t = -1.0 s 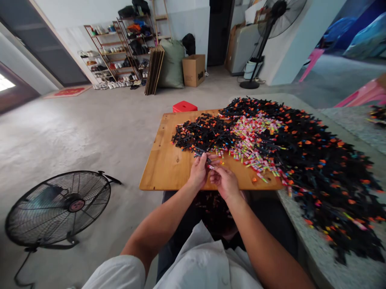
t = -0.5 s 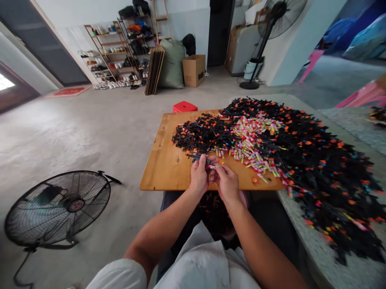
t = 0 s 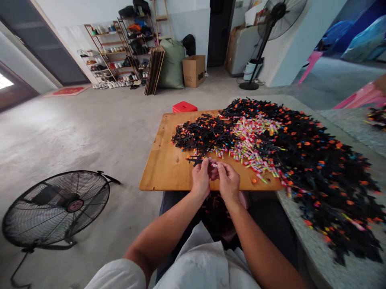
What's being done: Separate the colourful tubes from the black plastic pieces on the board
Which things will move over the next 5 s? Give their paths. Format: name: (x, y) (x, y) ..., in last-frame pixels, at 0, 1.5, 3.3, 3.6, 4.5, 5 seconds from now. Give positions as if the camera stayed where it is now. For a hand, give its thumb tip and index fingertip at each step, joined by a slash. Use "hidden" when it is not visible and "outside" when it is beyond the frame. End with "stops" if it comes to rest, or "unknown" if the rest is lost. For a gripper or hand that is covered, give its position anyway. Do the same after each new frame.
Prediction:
left hand: (210, 158)/(215, 164) (207, 162)/(203, 164) (204, 150)/(210, 149) (206, 151)/(211, 151) (173, 171)/(173, 171) (173, 176)/(175, 176)
right hand: (221, 164)/(216, 164) (219, 156)/(220, 158) (216, 171)/(214, 170) (218, 171)/(216, 170) (227, 211)/(226, 213) (187, 202)/(186, 202)

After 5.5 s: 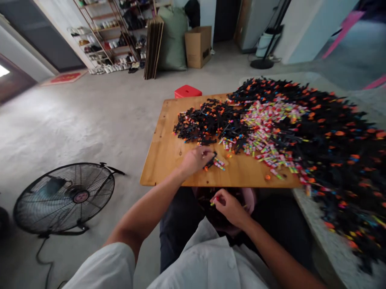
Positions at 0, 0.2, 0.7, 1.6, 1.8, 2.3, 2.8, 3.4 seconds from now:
black plastic piece: (210, 160) (213, 155) (232, 170) (228, 197) hidden hidden hidden hidden
pink and yellow tube: (214, 201) (237, 198) (252, 177) (240, 209) (235, 211) hidden hidden hidden
black plastic piece: hidden hidden hidden hidden hidden hidden (215, 150) (221, 160)
left hand: (210, 155)/(209, 154) (219, 160)/(216, 158) (233, 175)/(239, 170) (238, 206)/(239, 191) (217, 166)/(219, 161) (210, 144)/(208, 139) (219, 156)/(222, 151) (227, 165)/(227, 166)
right hand: (215, 200)/(214, 198) (236, 194)/(235, 186) (254, 179)/(248, 174) (239, 200)/(234, 198) (238, 198)/(235, 201) (215, 161)/(214, 162) (234, 149)/(236, 149) (235, 158)/(230, 154)

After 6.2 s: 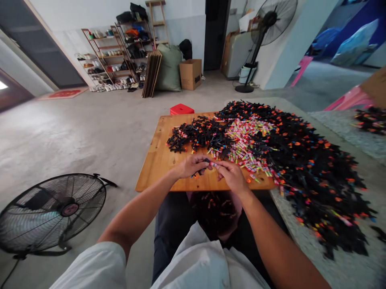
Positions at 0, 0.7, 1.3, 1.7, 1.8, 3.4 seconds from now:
black plastic piece: (204, 163) (206, 165) (206, 169) (207, 173) (209, 177) hidden
pink and white tube: (213, 164) (215, 167) (214, 169) (214, 171) (215, 175) hidden
left hand: (211, 164)/(212, 167) (213, 168)/(214, 169) (211, 172)/(212, 175) (214, 178)/(213, 182) (215, 181)/(215, 184) (203, 170)/(205, 168)
right hand: (215, 165)/(212, 166) (219, 164)/(218, 168) (216, 163)/(215, 170) (216, 165)/(213, 171) (217, 167)/(214, 173) (207, 162)/(209, 163)

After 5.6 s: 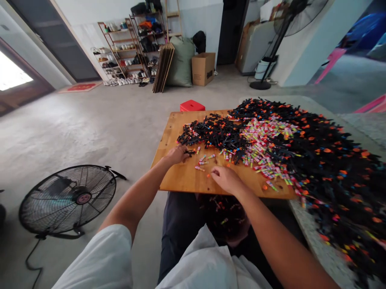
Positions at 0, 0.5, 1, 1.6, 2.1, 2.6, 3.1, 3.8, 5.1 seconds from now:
black plastic piece: (189, 153) (185, 156) (196, 155) (199, 159) (206, 169) hidden hidden hidden hidden
pink and white tube: hidden (196, 167) (206, 163) (208, 163) (218, 180) hidden hidden hidden hidden
black plastic piece: hidden hidden hidden hidden hidden hidden (191, 151) (201, 150) (202, 155)
pink and white tube: hidden hidden hidden hidden hidden hidden (202, 163) (211, 163) hidden
left hand: (190, 155)/(189, 153) (189, 150)/(188, 150) (196, 147)/(197, 146) (198, 149)/(198, 148) (198, 152)/(202, 158) (193, 144)/(190, 144) (192, 153)/(193, 153) (208, 155)/(207, 156) (211, 158)/(211, 158)
right hand: (212, 174)/(210, 177) (195, 168)/(196, 167) (204, 166)/(203, 164) (207, 169)/(207, 163) (218, 181)/(217, 180) (216, 178)/(214, 181) (202, 164)/(203, 165) (212, 165)/(212, 165) unknown

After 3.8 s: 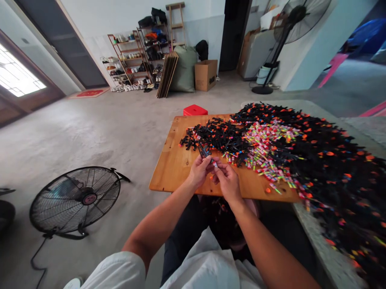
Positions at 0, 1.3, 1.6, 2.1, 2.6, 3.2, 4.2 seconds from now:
black plastic piece: (204, 153) (206, 157) (213, 169) hidden hidden hidden hidden
pink and white tube: (215, 165) hidden (225, 180) hidden hidden hidden hidden
tangled black plastic pieces: hidden hidden hidden hidden (194, 150) (208, 154) (208, 157)
left hand: (212, 157)/(210, 159) (214, 160)/(215, 160) (205, 154)/(206, 157) (198, 143)/(195, 143) (198, 150)/(197, 153) (211, 155)/(212, 157) (215, 159)/(212, 160)

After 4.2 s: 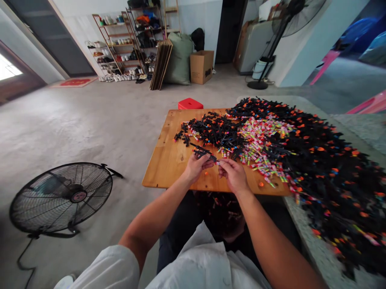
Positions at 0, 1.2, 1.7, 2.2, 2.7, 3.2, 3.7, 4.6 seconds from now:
tangled black plastic pieces: (203, 153) (202, 155) (201, 157) (205, 162) (203, 169) (213, 166) (182, 169) (194, 167)
pink and white tube: (218, 163) (218, 166) (217, 166) (216, 180) (216, 189) hidden hidden hidden
pink and white tube: hidden hidden hidden hidden hidden hidden (197, 155) (205, 163)
left hand: (210, 155)/(207, 156) (211, 156)/(206, 157) (211, 157)/(208, 159) (212, 166)/(210, 164) (211, 175)/(209, 172) (214, 178)/(211, 172) (187, 167)/(186, 162) (198, 167)/(203, 163)
right hand: (219, 162)/(218, 163) (219, 162)/(219, 166) (220, 162)/(218, 167) (212, 165)/(210, 163) (208, 173)/(206, 169) (209, 176)/(208, 173) (199, 155)/(196, 154) (206, 165)/(202, 164)

